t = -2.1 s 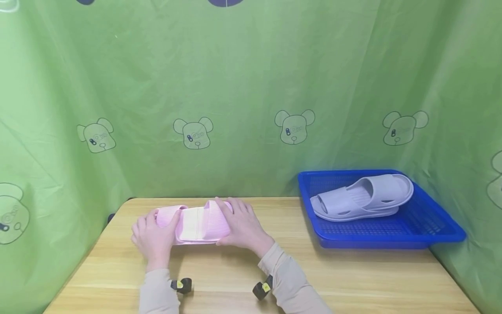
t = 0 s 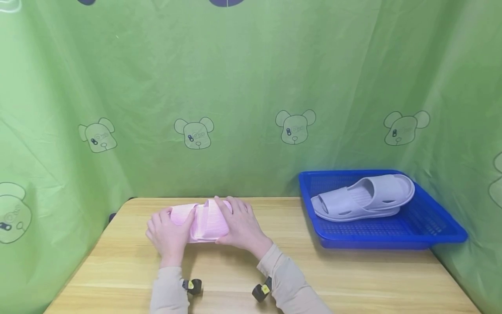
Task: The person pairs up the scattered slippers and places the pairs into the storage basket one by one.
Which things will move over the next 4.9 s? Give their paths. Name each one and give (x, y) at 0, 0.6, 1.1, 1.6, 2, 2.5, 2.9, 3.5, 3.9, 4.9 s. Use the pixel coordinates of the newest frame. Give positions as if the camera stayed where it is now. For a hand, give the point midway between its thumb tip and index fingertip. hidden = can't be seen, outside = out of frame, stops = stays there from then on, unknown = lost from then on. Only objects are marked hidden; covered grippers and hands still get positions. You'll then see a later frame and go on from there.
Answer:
pair of pink slippers: (200, 221) (201, 220) (205, 217) (209, 215) (211, 214) (212, 213) (212, 212) (213, 212) (214, 211) (223, 206)
left hand: (197, 209) (198, 208) (204, 208) (210, 212) (210, 214) (208, 215) (210, 214) stops
right hand: (229, 218) (229, 217) (235, 213) (239, 211) (241, 209) (242, 209) (242, 209) (242, 209) (242, 208) (252, 203)

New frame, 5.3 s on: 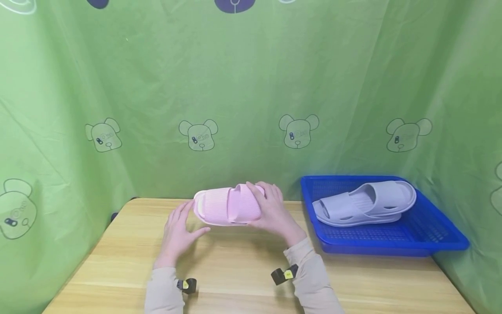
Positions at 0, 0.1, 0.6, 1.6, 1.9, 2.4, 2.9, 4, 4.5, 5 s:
pair of pink slippers: (230, 206) (231, 206) (237, 202) (255, 195) (259, 193) (270, 193) (280, 193) (307, 192) (316, 191) (324, 192)
left hand: (214, 213) (215, 212) (219, 214) (238, 217) (245, 219) (254, 221) (259, 222) (279, 223) (289, 222) (299, 222)
right hand: (259, 203) (261, 202) (267, 200) (284, 194) (290, 193) (299, 193) (310, 194) (338, 193) (348, 192) (355, 192)

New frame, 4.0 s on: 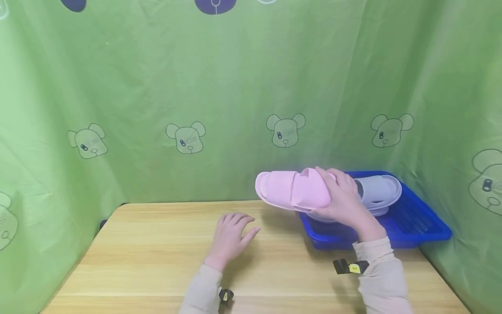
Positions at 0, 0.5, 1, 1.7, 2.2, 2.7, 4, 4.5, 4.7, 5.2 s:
pair of pink slippers: (296, 190) (304, 189) (312, 190) (320, 190) (328, 190) (336, 190) (354, 195) (354, 200) (353, 202) (350, 206)
left hand: (269, 222) (279, 221) (289, 221) (299, 219) (309, 218) (317, 217) (325, 215) unknown
right hand: (325, 190) (335, 189) (342, 189) (350, 188) (358, 189) (366, 189) (385, 191) (382, 196) (380, 197) (375, 201)

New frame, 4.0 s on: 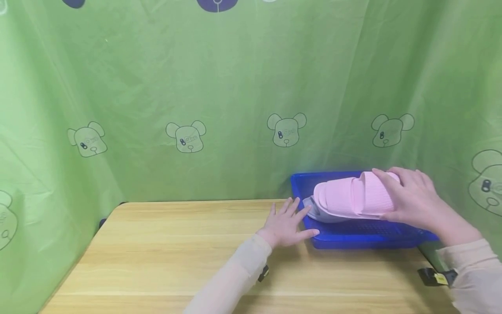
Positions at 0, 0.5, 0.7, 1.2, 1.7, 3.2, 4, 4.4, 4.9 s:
pair of pink slippers: (355, 196) (355, 202) (355, 203) (351, 207) (348, 210) (345, 214) stops
right hand: (387, 193) (384, 198) (382, 199) (377, 202) (372, 206) (366, 210) (365, 210) (364, 211) (357, 207)

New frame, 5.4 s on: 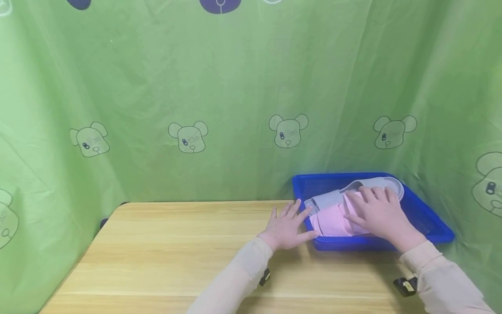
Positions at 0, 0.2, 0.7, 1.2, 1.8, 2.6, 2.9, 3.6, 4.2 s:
right hand: (357, 204) (358, 204) (361, 205) (366, 206) (367, 208) stops

